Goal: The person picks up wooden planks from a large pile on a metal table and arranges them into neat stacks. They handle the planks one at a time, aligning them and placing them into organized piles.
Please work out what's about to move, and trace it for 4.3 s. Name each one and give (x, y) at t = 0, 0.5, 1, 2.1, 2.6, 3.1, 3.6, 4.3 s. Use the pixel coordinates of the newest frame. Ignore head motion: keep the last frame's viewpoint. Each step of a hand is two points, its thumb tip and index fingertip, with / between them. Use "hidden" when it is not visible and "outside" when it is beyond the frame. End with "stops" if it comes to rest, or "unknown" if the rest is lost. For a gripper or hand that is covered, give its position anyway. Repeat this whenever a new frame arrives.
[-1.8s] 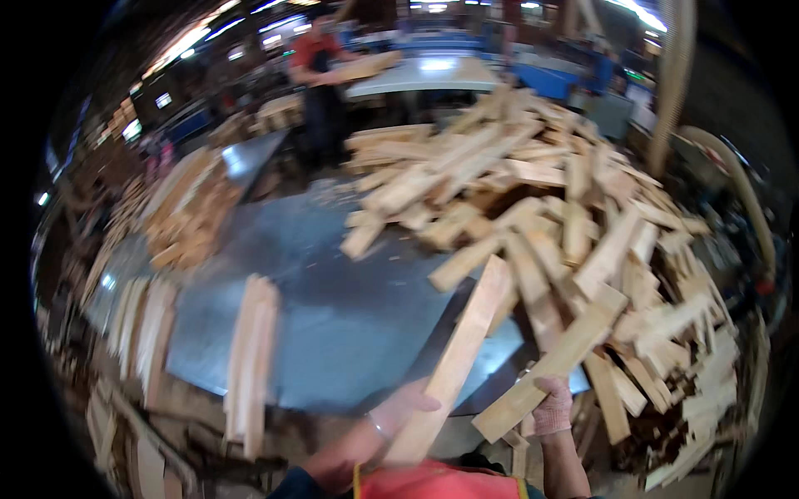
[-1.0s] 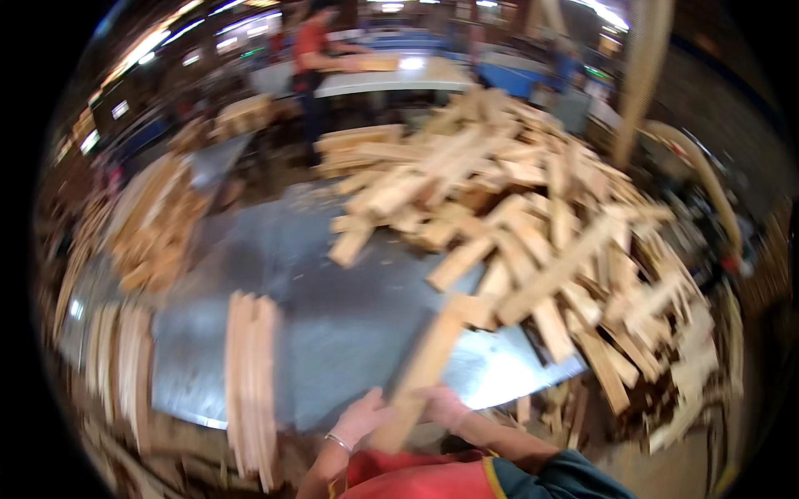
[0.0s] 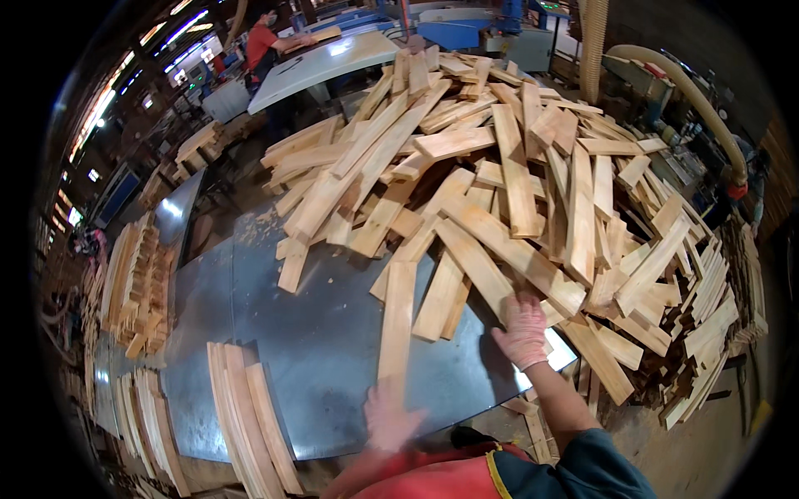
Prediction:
light wooden plank: (396, 337) (368, 374) (314, 411) (453, 299) (320, 360) hidden hidden hidden
tan wooden plank: (481, 274) (378, 375) (312, 400) (477, 291) (352, 359) hidden hidden hidden
pale curved wooden plank: hidden hidden hidden (601, 166) (601, 166) (564, 285) (436, 357) (369, 415)
wide wooden plank: (512, 253) (512, 253) (512, 253) (512, 253) (512, 253) (512, 253) (512, 253) (453, 320)
bundle of aligned wooden planks: (242, 422) (242, 422) (242, 422) (242, 422) (242, 422) (237, 403) (239, 414) (239, 414)
left hand: (418, 407)/(389, 376) (387, 423)/(376, 403) (296, 477)/(282, 459) (416, 420)/(401, 381) (357, 399)/(322, 387) (278, 440)/(258, 428) (362, 425)/(336, 395) (385, 436)/(391, 417)
right hand: (501, 327)/(513, 294) (390, 422)/(393, 403) (319, 425)/(323, 407) (492, 362)/(515, 334) (350, 419)/(378, 382) (493, 329)/(518, 303) (466, 376)/(489, 346) (483, 361)/(468, 361)

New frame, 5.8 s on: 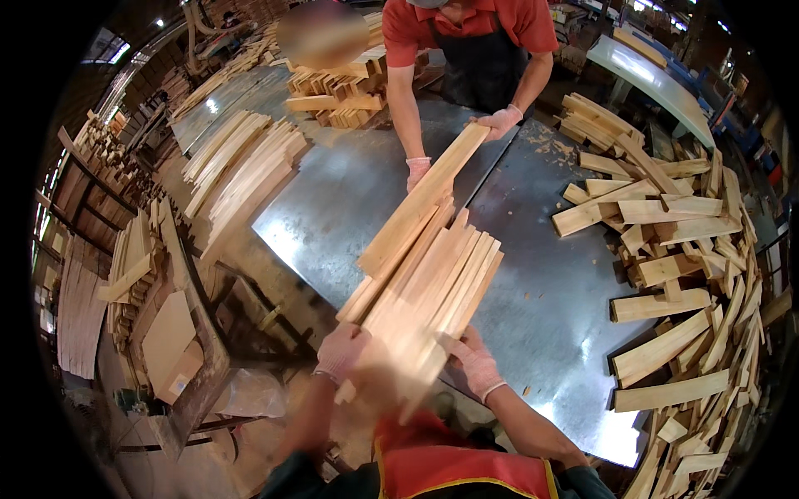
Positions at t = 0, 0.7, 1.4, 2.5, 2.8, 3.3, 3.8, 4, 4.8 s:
bundle of aligned wooden planks: (424, 312) (471, 309) (492, 311) (457, 313) (467, 312) (483, 312) (475, 311) stops
wooden plank with a broken end: (424, 200) (424, 200) (424, 200) (424, 200) (424, 200) (424, 200) (526, 255) (542, 293) (587, 329)
left hand: (366, 333)/(360, 335) (452, 311)/(425, 290) (443, 305)/(444, 278) (391, 339)/(382, 325) (456, 239)/(450, 239) (485, 228)/(492, 232) (514, 324)/(522, 312) (517, 347)/(533, 346) (479, 296)/(483, 286)
right hand: (442, 339)/(449, 327) (483, 327)/(494, 320) (511, 345)/(535, 317) (460, 374)/(487, 351) (502, 366)/(509, 352) (737, 324)/(738, 312) (509, 386)/(511, 362) (548, 379)/(548, 355) (587, 415)/(596, 408)

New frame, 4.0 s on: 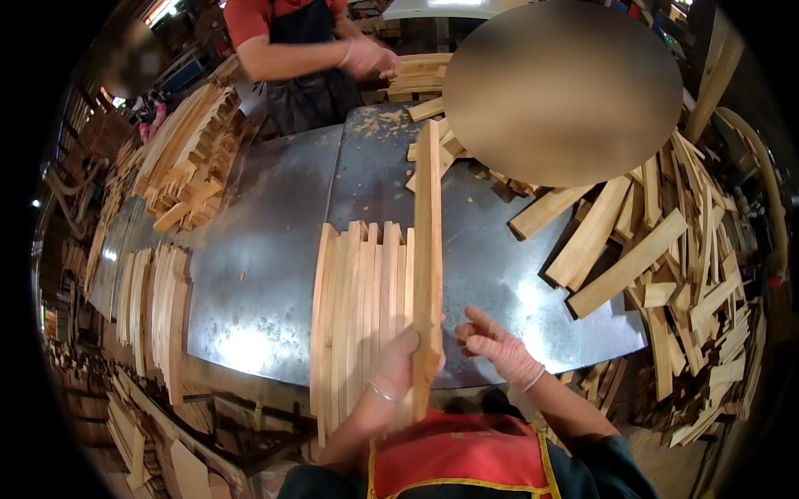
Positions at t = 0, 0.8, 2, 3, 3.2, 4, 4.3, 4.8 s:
wooden plank with a broken end: (427, 262) (487, 270) (488, 285) (528, 322) (533, 319) (648, 296) (748, 375) (719, 415)
pale wooden plank: hidden hidden (292, 262) (426, 308) (434, 320) hidden hidden hidden
left hand: (417, 332)/(440, 318) (368, 303)/(370, 290) (299, 247)/(294, 219) (444, 372)/(421, 344) (457, 366)/(420, 342) (517, 362)/(510, 340) (552, 313)/(551, 276) (603, 304)/(589, 262)
right hand: (470, 340)/(467, 313) (550, 339)/(557, 327) (501, 344)/(511, 331) (545, 385)/(541, 367) (549, 373)/(548, 345) (626, 370)/(651, 326) (696, 399)/(715, 396) (698, 422)/(703, 429)

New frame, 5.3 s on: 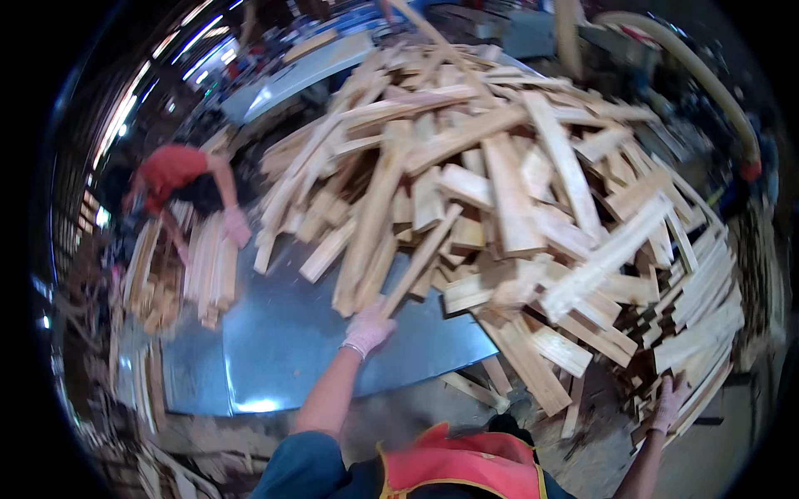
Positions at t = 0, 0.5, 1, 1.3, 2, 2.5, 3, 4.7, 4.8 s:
smooth pinkish wooden plank: (421, 262) (226, 375) (224, 356) (227, 341) (220, 339) (181, 331) stops
long wooden plank: (372, 212) (372, 212) (369, 238) (332, 278) (299, 253) (299, 253) (299, 253) (308, 275) (303, 291)
orange-toned wooden plank: hidden hidden hidden hidden hidden hidden hidden (361, 303) (357, 336)
bright curved wooden plank: hidden (380, 128) (380, 128) (380, 128) (380, 128) (380, 128) (382, 177) hidden hidden
left hand: (390, 324)/(381, 306) (307, 402)/(306, 394) (295, 408)/(288, 408) (295, 410)/(292, 412) (282, 406)/(282, 403) (236, 369)/(236, 366) (265, 376)/(262, 362) (277, 370)/(274, 347) (282, 362)/(275, 341)
right hand: (669, 375)/(682, 366) (432, 397)/(441, 375) (365, 281)/(378, 275) (334, 333)/(342, 334) (311, 318)/(317, 325) (312, 231)/(316, 239) (366, 190)/(379, 190) (320, 321)/(329, 323) (297, 372)/(304, 372)

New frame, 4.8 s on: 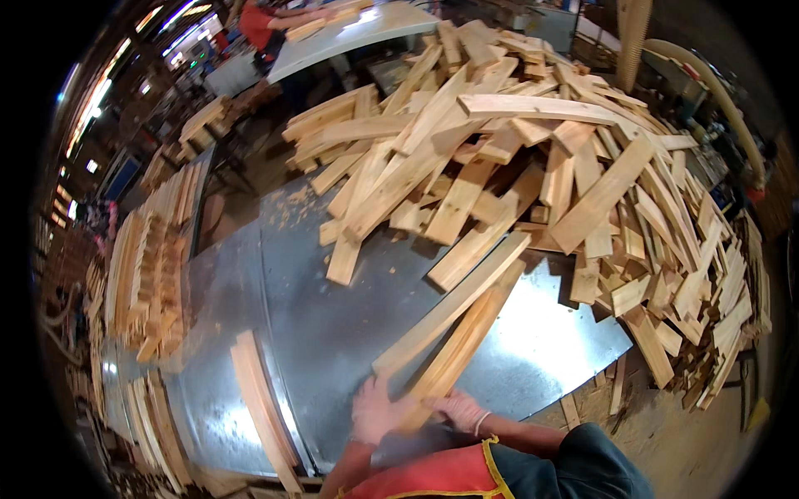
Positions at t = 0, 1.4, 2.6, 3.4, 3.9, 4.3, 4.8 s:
long wooden plank: (452, 303) (343, 374) (270, 429) hidden hidden hidden hidden
orange-toned wooden plank: (464, 343) (229, 432) stops
knotty wooden plank: hidden hidden hidden (531, 216) (479, 271) (381, 354) (313, 394)
flat light wooden plank: hidden hidden hidden hidden (516, 241) (435, 316) (404, 338)
brown wooden plank: hidden hidden hidden (534, 286) (534, 286) (448, 361) (412, 380)
small bundle of wooden planks: hidden hidden (263, 414) (261, 417) (259, 434) stops
left hand: (411, 398)/(384, 371) (345, 408)/(318, 387) (275, 451)/(246, 443) (278, 455)/(251, 435) (348, 423)/(322, 394) (384, 418)/(358, 386) (345, 448)/(321, 427)
right hand: (428, 405)/(428, 401) (397, 396)/(400, 386) (307, 430)/(313, 415) (338, 443)/(331, 435) (553, 256)/(552, 255) (451, 376)/(448, 368) (385, 411)/(382, 381)

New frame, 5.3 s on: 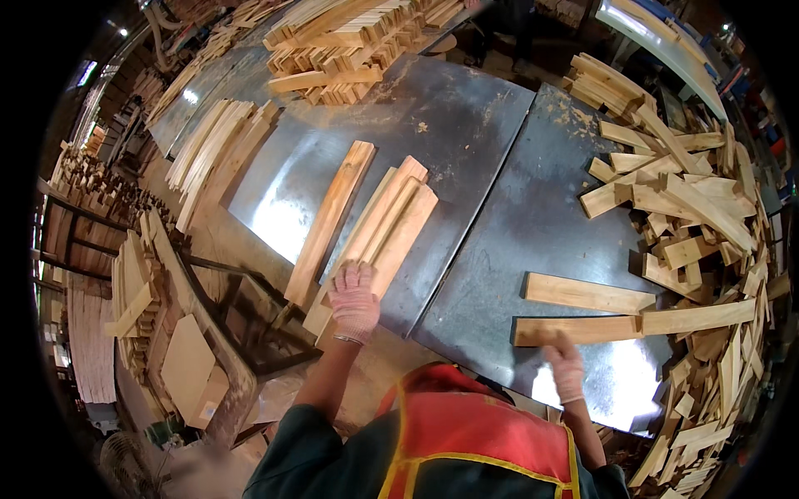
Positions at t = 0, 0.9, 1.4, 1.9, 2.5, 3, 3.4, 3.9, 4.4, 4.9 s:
knotty wooden plank: (387, 259) (397, 272) hidden hidden hidden hidden hidden hidden hidden hidden
flat light wooden plank: (589, 294) (589, 294) (589, 294) (589, 294) (589, 294) (589, 294) (589, 294) (589, 294) (589, 294) (582, 316)
brown wooden plank: (577, 331) (541, 290) hidden hidden hidden hidden hidden hidden hidden hidden
curved wooden plank: (699, 317) (653, 317) (416, 263) (412, 254) (405, 256) (413, 236) (437, 252) hidden hidden hidden
pale knotty wooden plank: hidden hidden hidden (359, 246) (325, 215) (336, 208) stops
small bundle of wooden planks: (368, 243) (368, 243) (368, 243) (385, 252) (370, 246) (378, 230) (409, 243) (430, 247) (619, 329) (619, 329)
left hand: (375, 293)/(365, 268) (482, 360)/(483, 335) (404, 346)/(399, 334) (365, 309)/(359, 307) (327, 259)/(314, 236) (370, 285)/(356, 275) (379, 305)/(369, 289) (377, 304)/(376, 273) (443, 298)/(440, 270) (544, 347)/(542, 330)
right hand: (543, 350)/(549, 333) (623, 336)/(622, 322) (408, 315)/(421, 302) (399, 300)/(422, 288) (393, 299)/(424, 284) (387, 300)/(419, 285) (401, 311)/(415, 313) (383, 315)/(390, 305) (649, 407)/(639, 408) (648, 431)/(649, 418)

